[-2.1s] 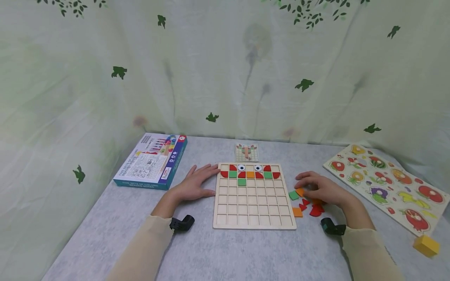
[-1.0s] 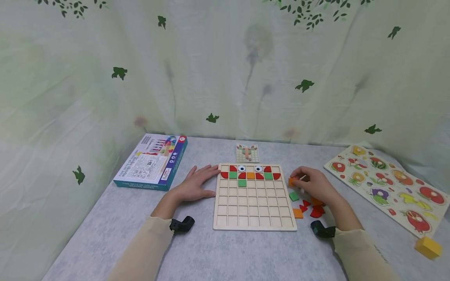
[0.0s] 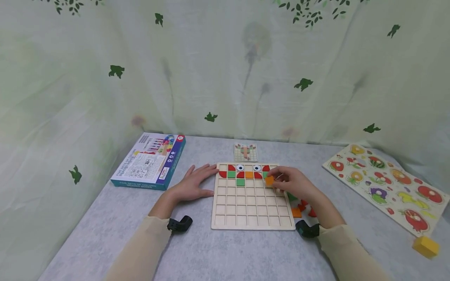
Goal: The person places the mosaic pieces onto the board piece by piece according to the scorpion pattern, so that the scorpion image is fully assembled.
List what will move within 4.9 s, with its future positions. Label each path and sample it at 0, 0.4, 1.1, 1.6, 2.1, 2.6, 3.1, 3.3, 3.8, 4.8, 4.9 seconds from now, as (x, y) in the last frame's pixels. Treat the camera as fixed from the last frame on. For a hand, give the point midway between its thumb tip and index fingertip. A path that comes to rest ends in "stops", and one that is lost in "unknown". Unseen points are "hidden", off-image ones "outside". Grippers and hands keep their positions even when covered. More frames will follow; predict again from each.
orange square tile: (270, 180) (265, 180) (253, 181) stops
right hand: (262, 180) (258, 180) (246, 181) (244, 181) (244, 182) (245, 183) (251, 187) (258, 186) (277, 184) (284, 193) (283, 193)

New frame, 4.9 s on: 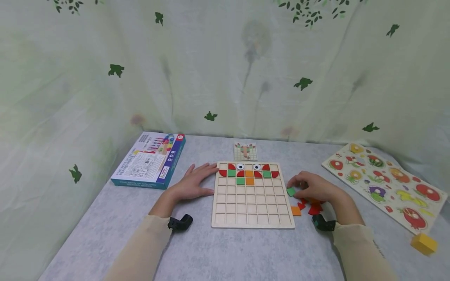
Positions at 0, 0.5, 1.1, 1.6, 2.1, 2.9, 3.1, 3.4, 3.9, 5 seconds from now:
green square tile: (291, 191) (289, 187) (281, 178) (270, 177) (265, 178) (261, 181) stops
right hand: (283, 191) (282, 187) (273, 179) (263, 177) (258, 178) (255, 181) (254, 181) (254, 181) (253, 182) (285, 180)

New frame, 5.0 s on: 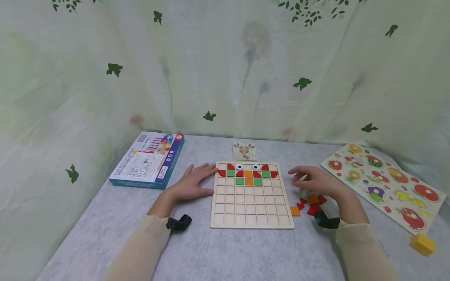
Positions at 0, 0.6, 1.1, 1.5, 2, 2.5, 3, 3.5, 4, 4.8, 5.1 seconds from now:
red quarter-circle tile: (322, 199) (322, 199) (322, 199) (321, 197) (319, 194) (316, 192) (310, 188) (309, 184) (296, 173) (263, 178) (252, 178)
right hand: (284, 180) (302, 181) (311, 193) (311, 194) (311, 192) (308, 191) (303, 186) (302, 181) (288, 170) (254, 174) (244, 175)

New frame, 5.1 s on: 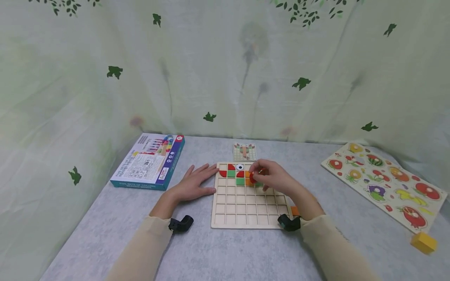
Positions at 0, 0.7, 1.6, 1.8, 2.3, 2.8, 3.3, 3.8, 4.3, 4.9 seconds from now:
red quarter-circle tile: (252, 178) (242, 186) (241, 189) stops
right hand: (244, 175) (233, 183) (232, 188) (232, 188) (233, 189) (234, 184) (249, 180) (265, 180) (281, 180) (296, 188)

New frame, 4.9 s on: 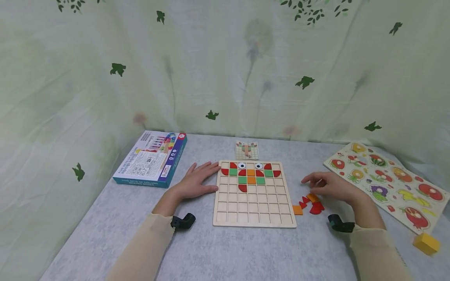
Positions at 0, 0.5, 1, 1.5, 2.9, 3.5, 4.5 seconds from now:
orange square tile: (313, 197) (312, 197) (310, 192) (309, 186) (298, 177) (291, 174) (261, 183)
right hand: (298, 187) (303, 193) (302, 191) (302, 186) (291, 175) (284, 173) (255, 184)

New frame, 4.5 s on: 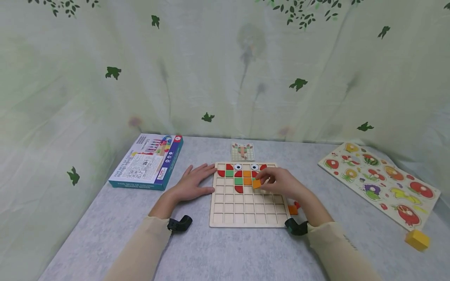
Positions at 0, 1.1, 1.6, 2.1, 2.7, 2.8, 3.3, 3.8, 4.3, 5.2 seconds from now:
orange square tile: (257, 183) (249, 189) stops
red quarter-circle tile: (314, 205) (314, 205) (314, 205) (314, 205) (314, 205) (314, 205) (314, 205) (314, 205) (314, 205) (307, 193)
right hand: (251, 185) (244, 190) (244, 190) (245, 192) (256, 188) (260, 187) (280, 189) (292, 194) (302, 202) (298, 195)

